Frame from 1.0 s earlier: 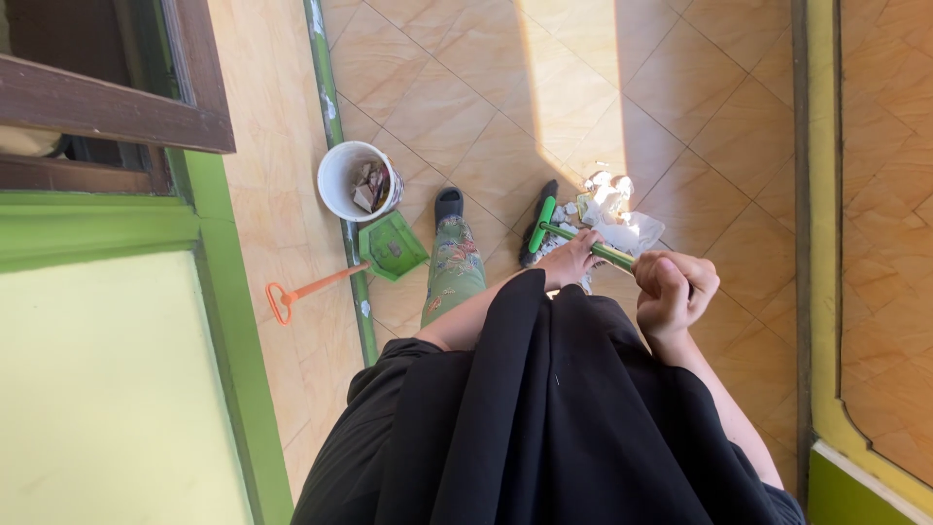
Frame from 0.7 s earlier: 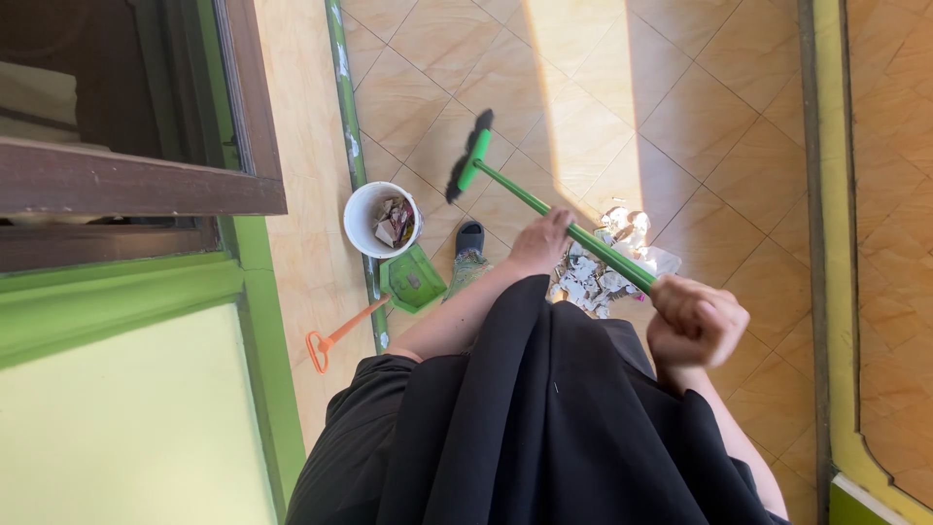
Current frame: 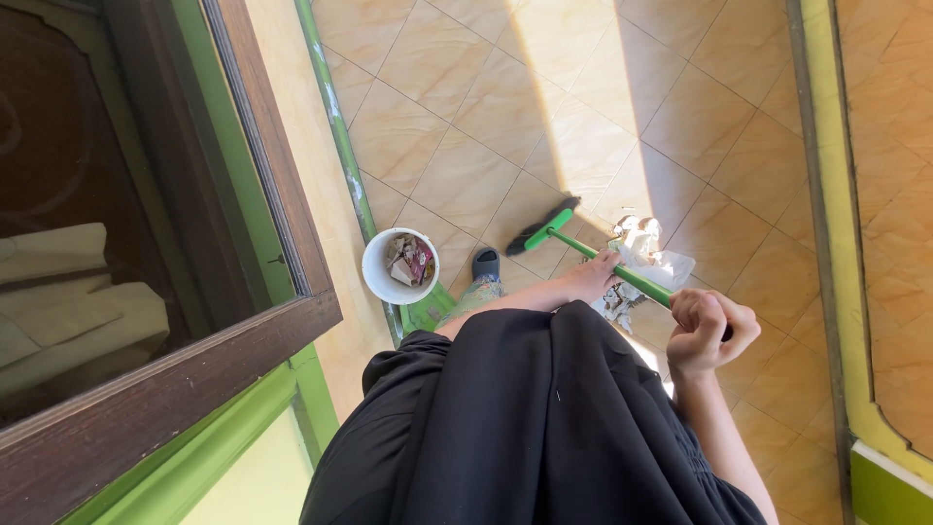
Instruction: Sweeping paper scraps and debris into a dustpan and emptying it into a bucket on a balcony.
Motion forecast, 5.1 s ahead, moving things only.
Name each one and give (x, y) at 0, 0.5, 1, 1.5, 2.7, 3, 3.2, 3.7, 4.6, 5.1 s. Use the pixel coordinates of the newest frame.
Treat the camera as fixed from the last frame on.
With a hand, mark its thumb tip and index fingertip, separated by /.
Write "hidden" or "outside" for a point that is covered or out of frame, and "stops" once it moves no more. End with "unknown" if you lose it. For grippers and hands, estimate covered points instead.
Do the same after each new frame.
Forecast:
green broom with black bristles: (577, 245) (454, 163) (580, 143) (456, 47) outside outside outside outside outside outside
left hand: (622, 278)/(622, 263) (495, 202)/(494, 187) (617, 188)/(614, 181) (513, 98)/(503, 92) outside outside outside outside outside outside
right hand: (711, 301)/(700, 332) (591, 231)/(585, 257) (737, 139)/(728, 183) (636, 51)/(629, 74) outside outside outside outside outside outside

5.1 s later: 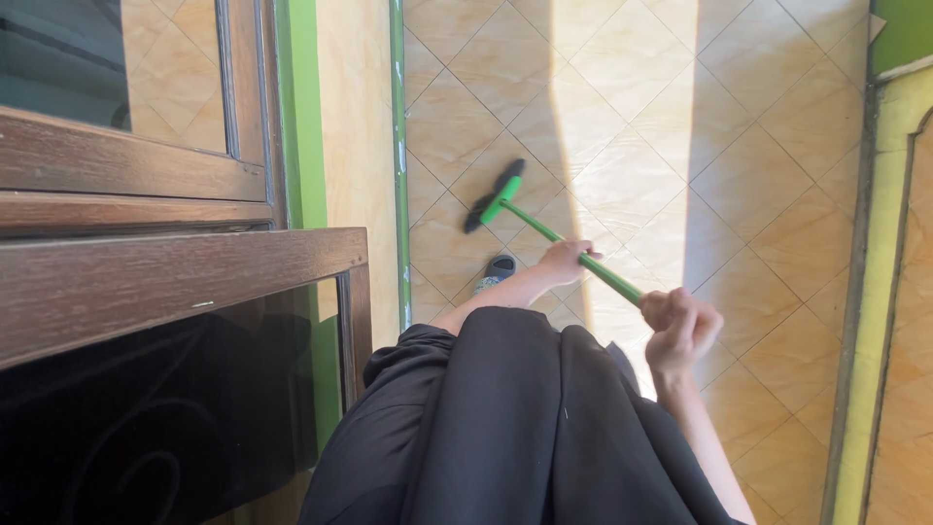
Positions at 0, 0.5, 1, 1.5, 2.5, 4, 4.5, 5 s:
green broom with black bristles: (548, 233) (552, 173) (591, 187) (705, 234) (854, 328) outside outside outside
left hand: (601, 257)/(590, 259) (595, 214)/(578, 223) (620, 250)/(610, 246) (693, 296)/(684, 292) (802, 377)/(785, 368) (889, 157)/(870, 150) (897, 284)/(874, 277) (930, 230)/(914, 219)
right hand: (685, 290)/(672, 333) (661, 271)/(642, 303) (718, 297)/(688, 331) (826, 349)/(773, 376) outside outside outside outside

